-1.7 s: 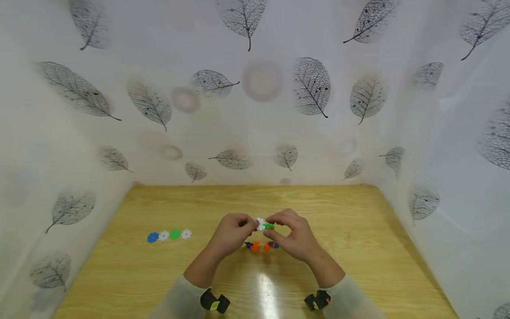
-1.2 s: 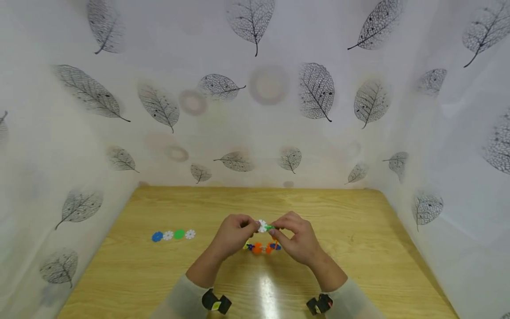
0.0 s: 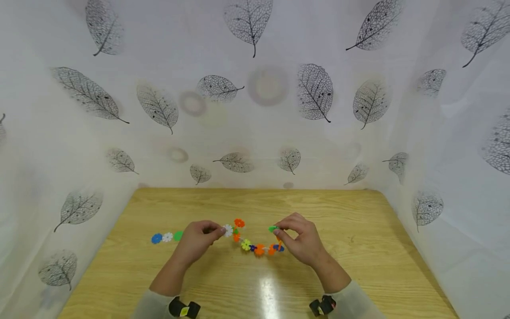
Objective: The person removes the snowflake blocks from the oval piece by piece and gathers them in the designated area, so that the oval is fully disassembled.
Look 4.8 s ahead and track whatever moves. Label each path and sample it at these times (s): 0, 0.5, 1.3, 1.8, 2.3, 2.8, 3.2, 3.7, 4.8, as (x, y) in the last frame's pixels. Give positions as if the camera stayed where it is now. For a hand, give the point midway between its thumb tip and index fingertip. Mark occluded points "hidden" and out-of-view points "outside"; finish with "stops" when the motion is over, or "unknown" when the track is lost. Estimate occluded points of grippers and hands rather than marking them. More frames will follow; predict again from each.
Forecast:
white snowflake block: (228, 230) (211, 233) (189, 244) (187, 247) stops
left hand: (224, 232) (209, 233) (185, 244) (182, 247) (182, 246) (188, 237) (201, 229) (220, 228) (256, 232)

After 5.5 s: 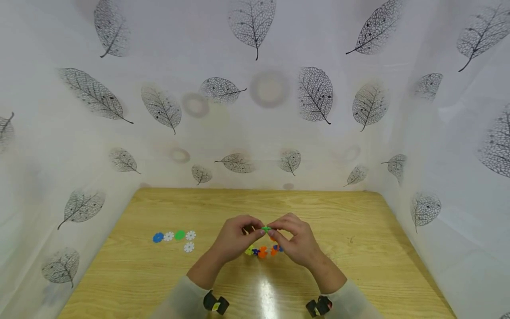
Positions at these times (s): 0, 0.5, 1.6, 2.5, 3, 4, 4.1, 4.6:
green snowflake block: (266, 229) (267, 229) (263, 229) (261, 228) (236, 223) (202, 234) (198, 235) (181, 241)
left hand: (265, 232) (263, 231) (259, 233) (254, 229) (232, 224) (198, 233) (194, 235) (177, 243)

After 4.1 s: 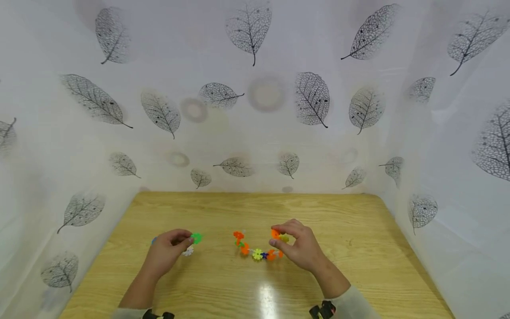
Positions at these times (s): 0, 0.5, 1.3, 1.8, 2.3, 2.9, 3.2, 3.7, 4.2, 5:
green snowflake block: (196, 237) (180, 244) (177, 251) stops
left hand: (193, 238) (176, 246) (171, 252) (171, 252) (172, 247) (194, 236) (211, 235) (236, 236) (255, 236) (260, 243)
right hand: (270, 237) (270, 235) (270, 236) (269, 236) (269, 236) (268, 237) (267, 237) (266, 237) (263, 239) (260, 241)

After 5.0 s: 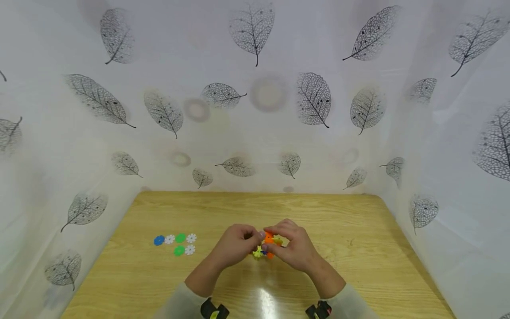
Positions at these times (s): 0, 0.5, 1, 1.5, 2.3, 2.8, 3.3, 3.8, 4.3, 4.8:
orange snowflake block: (269, 238) (268, 240) (264, 235) (258, 230) (240, 227) (221, 231) (199, 235) (183, 242) (170, 248) (168, 250)
yellow snowflake block: (277, 240) (276, 240) (271, 236) stops
left hand: (262, 242) (264, 241) (259, 237) (255, 232) (235, 230) (217, 234) (195, 237) (178, 245) (164, 251) (162, 254)

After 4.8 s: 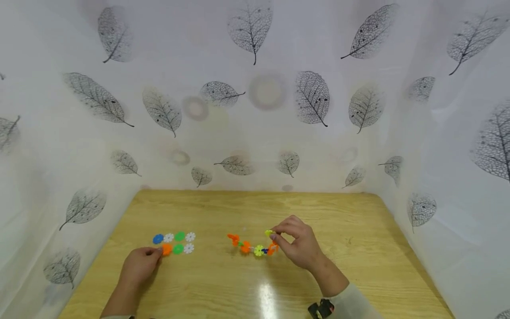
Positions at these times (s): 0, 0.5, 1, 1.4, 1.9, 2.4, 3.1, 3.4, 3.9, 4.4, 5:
left hand: (161, 253) (160, 255) (159, 256) (168, 248) (195, 239) (213, 237) (242, 233) (251, 232) (258, 236) stops
right hand: (270, 236) (270, 236) (270, 236) (270, 236) (269, 237) (268, 237) (267, 237) (267, 237) (264, 238) stops

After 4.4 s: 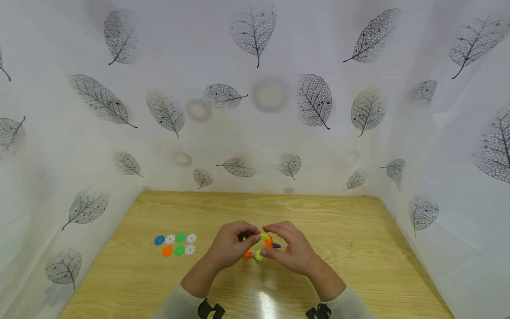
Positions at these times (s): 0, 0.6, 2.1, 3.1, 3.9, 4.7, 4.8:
yellow snowflake block: (265, 237) (263, 235) (231, 218) (206, 223) (182, 230) (158, 245) (156, 246)
left hand: (260, 238) (258, 237) (227, 222) (201, 225) (176, 231) (151, 246) (150, 247)

